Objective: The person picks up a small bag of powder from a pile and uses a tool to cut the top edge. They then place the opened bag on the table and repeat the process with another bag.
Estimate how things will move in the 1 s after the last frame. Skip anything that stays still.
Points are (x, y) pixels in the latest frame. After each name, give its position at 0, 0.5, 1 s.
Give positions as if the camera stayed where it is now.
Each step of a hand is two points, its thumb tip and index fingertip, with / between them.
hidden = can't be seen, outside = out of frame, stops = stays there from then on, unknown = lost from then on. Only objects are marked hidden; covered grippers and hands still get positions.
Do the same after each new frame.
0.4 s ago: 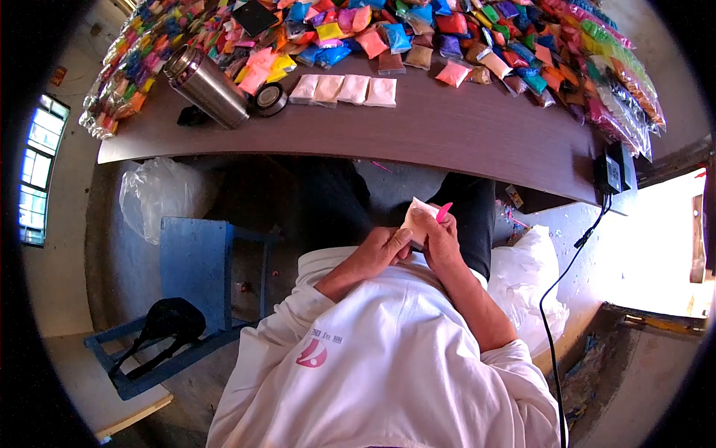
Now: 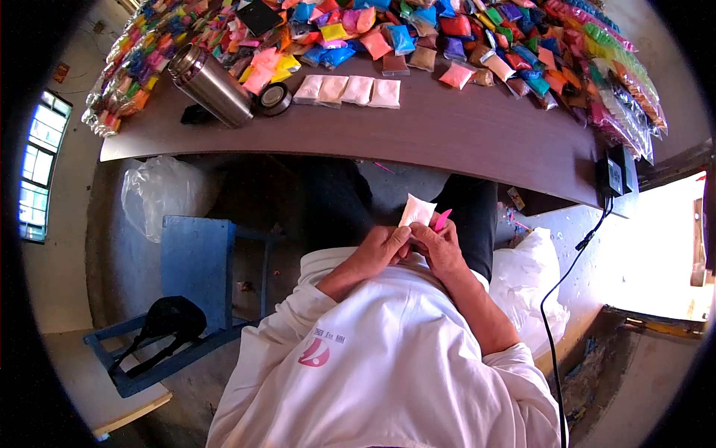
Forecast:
right hand: (416, 226)/(408, 232) (423, 212)/(417, 218) (420, 213)/(415, 216)

